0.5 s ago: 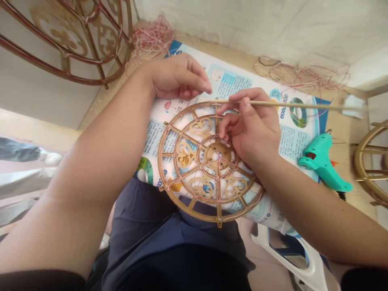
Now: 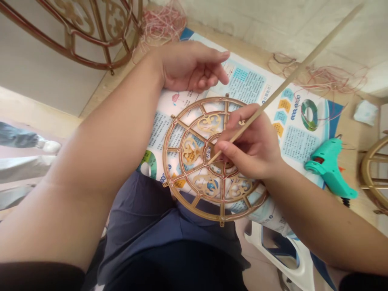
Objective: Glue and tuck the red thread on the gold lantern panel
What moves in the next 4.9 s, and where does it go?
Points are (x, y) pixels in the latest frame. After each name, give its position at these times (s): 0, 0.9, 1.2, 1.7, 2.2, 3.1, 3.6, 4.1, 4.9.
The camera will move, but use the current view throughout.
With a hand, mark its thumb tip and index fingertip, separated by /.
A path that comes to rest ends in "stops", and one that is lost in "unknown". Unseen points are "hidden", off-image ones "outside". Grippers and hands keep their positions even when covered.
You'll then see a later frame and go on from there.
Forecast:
small round gold lantern panel: (219, 157) (219, 157) (219, 157) (218, 168) (194, 171) (208, 150) (211, 162) (201, 161) (188, 159)
long thin wooden stick: (286, 82) (266, 103) (274, 105) (285, 118) hidden hidden hidden hidden hidden
right hand: (215, 147)/(229, 136) (241, 118)/(252, 109) (256, 121)/(250, 111) (272, 140)/(252, 124) (228, 141)/(243, 132) unknown

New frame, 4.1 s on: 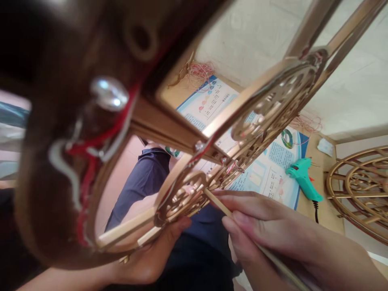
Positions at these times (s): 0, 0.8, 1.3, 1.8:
small round gold lantern panel: (222, 137) (213, 139) (207, 145) (204, 152)
long thin wooden stick: (261, 247) (268, 253) (280, 241) (272, 239)
right hand: (229, 228)/(217, 222) (226, 219)/(226, 217) (214, 200)/(219, 205) (208, 195)/(210, 196)

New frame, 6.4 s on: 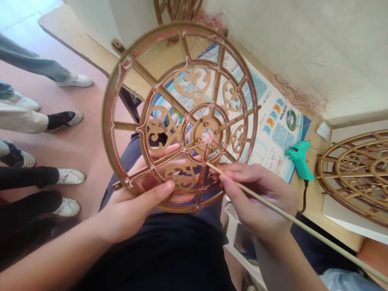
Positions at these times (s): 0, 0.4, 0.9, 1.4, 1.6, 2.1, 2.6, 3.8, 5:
small round gold lantern panel: (199, 129) (197, 131) (198, 131) (201, 140) (200, 142) (200, 139) (207, 144) (201, 151) (206, 152)
long thin wooden stick: (291, 218) (287, 221) (286, 222) (289, 219) (290, 216) (288, 230) (290, 217) (307, 194) (344, 247)
left hand: (175, 179)/(174, 139) (170, 179)/(168, 137) (167, 187)/(165, 139) (169, 183)/(170, 140) (169, 181)/(172, 141) (162, 187)/(168, 146) (162, 195)/(173, 156) (176, 179)/(182, 144) (162, 190)/(184, 149)
right hand: (221, 180)/(227, 183) (219, 184)/(224, 185) (218, 188)/(224, 190) (220, 190)/(226, 191) (223, 189)/(231, 191) (219, 196)/(224, 197) (221, 195)/(232, 201) (243, 174)/(251, 174) (273, 216)/(284, 206)

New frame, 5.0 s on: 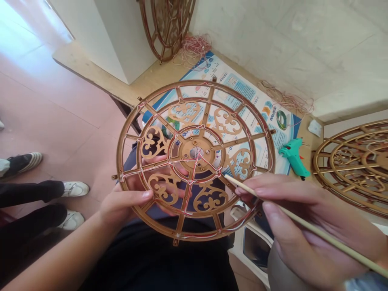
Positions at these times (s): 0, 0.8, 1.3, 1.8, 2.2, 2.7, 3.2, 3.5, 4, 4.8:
small round gold lantern panel: (196, 155) (193, 151) (192, 149) (186, 149) (190, 152) (188, 152) (188, 153) (188, 152) (188, 153) (198, 155)
long thin wooden stick: (306, 224) (296, 229) (299, 232) (295, 232) (313, 230) (309, 220) (305, 220) (304, 214) (304, 210) (343, 185)
right hand: (257, 207)/(257, 194) (254, 205)/(249, 199) (252, 203)/(244, 199) (244, 199)/(237, 193) (249, 198)/(244, 191) (236, 181)/(228, 181) (231, 180)/(224, 181) (233, 179)/(226, 181) (232, 178)/(226, 179) (346, 185)/(344, 178)

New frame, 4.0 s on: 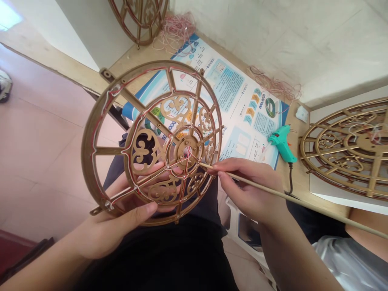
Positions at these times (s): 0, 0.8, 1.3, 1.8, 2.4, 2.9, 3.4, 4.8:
small round gold lantern panel: (173, 147) (183, 150) (182, 149) (172, 146) (171, 147) (175, 150) (178, 152) (164, 141)
long thin wooden stick: (291, 199) (330, 170) (347, 184) (296, 185) (295, 189) (291, 202) (274, 200) (269, 184)
left hand: (152, 204)/(158, 164) (139, 186)/(163, 156) (133, 184)/(162, 162) (150, 184)/(152, 150) (148, 186)/(142, 148) (152, 190)/(158, 156) (152, 192)/(160, 157) (129, 171)/(143, 136)
right hand: (220, 171)/(213, 172) (333, 171)/(332, 164) (313, 174)/(330, 168) (219, 166)/(215, 163) (214, 170)/(210, 162) (213, 172)/(210, 164) (206, 175)/(201, 170) (243, 143)/(240, 138)

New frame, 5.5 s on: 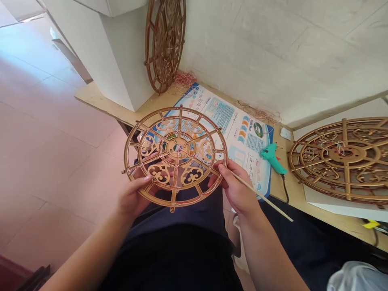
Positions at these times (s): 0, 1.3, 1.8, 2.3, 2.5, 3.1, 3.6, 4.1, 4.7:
small round gold lantern panel: (176, 152) (191, 127) (199, 124) (201, 124) (201, 125) (196, 125) (194, 139) (191, 153) (195, 151)
long thin wooden stick: (258, 192) (245, 185) (254, 177) (248, 179) (252, 177) (253, 163) (258, 161) stops
left hand: (154, 174)/(159, 149) (187, 172)/(180, 141) (196, 165)/(188, 139) (199, 163)/(189, 140) (195, 162)/(188, 138) (179, 164)/(183, 148) (171, 172)/(178, 157) (161, 180)/(170, 169) (162, 183)/(176, 166)
right hand: (218, 163)/(215, 166) (220, 155)/(217, 158) (218, 159)/(222, 155) (219, 159)/(223, 155) (225, 156)/(223, 153) (229, 149)/(226, 148) (233, 145)/(227, 146) (232, 144)/(228, 148) (232, 143)/(228, 144)

